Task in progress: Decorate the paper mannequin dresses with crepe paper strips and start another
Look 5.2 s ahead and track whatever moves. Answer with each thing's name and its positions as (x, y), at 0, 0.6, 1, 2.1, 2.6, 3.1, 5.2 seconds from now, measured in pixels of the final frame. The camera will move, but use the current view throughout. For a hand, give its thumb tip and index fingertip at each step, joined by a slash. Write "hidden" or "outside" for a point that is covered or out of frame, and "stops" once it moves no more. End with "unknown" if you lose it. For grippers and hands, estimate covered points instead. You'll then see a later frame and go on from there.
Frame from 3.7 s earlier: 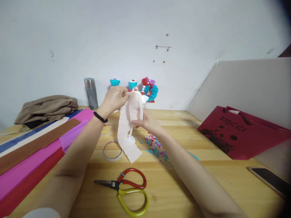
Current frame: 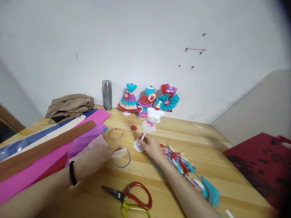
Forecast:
pale pink crepe paper strip: hidden (108, 157) (101, 162) (101, 162) (92, 140) (91, 146) (91, 146)
right hand: (139, 140)/(137, 138) (137, 142)/(137, 138) (139, 142)/(138, 138) (139, 143)/(137, 138) (139, 144)/(137, 138) (139, 143)/(137, 136) (147, 126)/(149, 124)

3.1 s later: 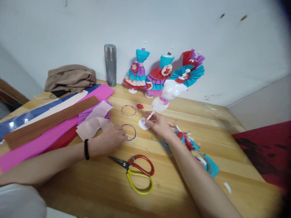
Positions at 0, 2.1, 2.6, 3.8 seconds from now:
orange patterned tape ring: (129, 110) (129, 110) (131, 111) (120, 111)
left hand: (122, 139)/(120, 143) (124, 136)/(119, 139) (129, 112)/(128, 116) (119, 113)/(117, 115)
right hand: (145, 121)/(143, 115) (155, 104)/(157, 102) (192, 100)/(193, 97) (215, 115)/(211, 112)

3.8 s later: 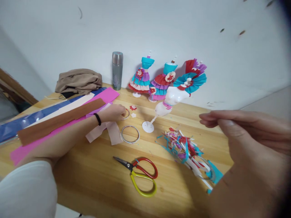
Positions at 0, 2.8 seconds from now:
left hand: (124, 115)/(121, 117) (142, 114)/(145, 118)

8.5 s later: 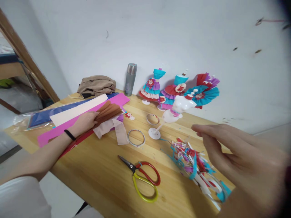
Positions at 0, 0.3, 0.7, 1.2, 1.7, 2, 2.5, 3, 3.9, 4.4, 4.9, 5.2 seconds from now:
brown crepe paper: hidden (92, 112) (94, 91) (186, 110) (181, 122) (174, 122) (161, 135) (154, 126) (149, 120) (151, 120) (113, 78) (96, 71)
right hand: (204, 133)/(193, 131) (203, 132)/(194, 131) (192, 132)/(183, 131) (180, 139)/(173, 112) (181, 127)/(175, 119) (169, 127)/(162, 124) (153, 143)/(139, 141) (153, 134)/(144, 124) (153, 132)/(146, 120) (154, 126)/(148, 123) unknown

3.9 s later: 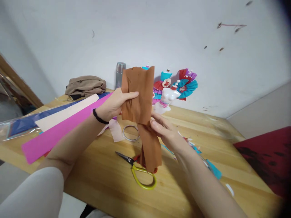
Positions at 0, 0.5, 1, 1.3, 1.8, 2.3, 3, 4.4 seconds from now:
brown crepe paper: (142, 112) (144, 112) (104, 74) (86, 66) (111, 88) (124, 95) (133, 96) (134, 96)
red and yellow scissors: (136, 167) (136, 167) (136, 167) (135, 166) (142, 144) (147, 127) (151, 121) (161, 120)
left hand: (142, 93)/(143, 88) (141, 91)/(143, 90) (99, 61)/(104, 41) (84, 52)/(77, 26) (108, 64)/(109, 60) (121, 72)/(124, 69) (136, 82)/(138, 77) (142, 96)/(143, 80)

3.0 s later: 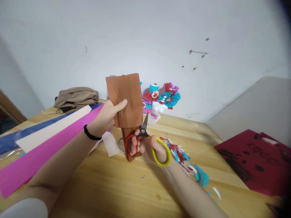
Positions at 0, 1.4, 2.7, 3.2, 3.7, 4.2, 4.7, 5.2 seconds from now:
brown crepe paper: (127, 111) (129, 112) (127, 111) (130, 109) (132, 107) (132, 118) stops
red and yellow scissors: (145, 138) (153, 139) (152, 139) (156, 140) (162, 142) stops
left hand: (130, 99)/(131, 93) (136, 113)/(136, 96) (134, 104)/(131, 96) (137, 106)/(133, 94) (138, 107)/(131, 92) (140, 111)/(137, 101) (139, 111)/(137, 101) (139, 110)/(136, 98)
right hand: (153, 135)/(133, 134) (160, 132)/(143, 133) (158, 130)/(142, 135) (163, 132)/(144, 136) (167, 135)/(147, 137) (165, 136)/(146, 137) (165, 134)/(147, 136) (162, 133)/(147, 137)

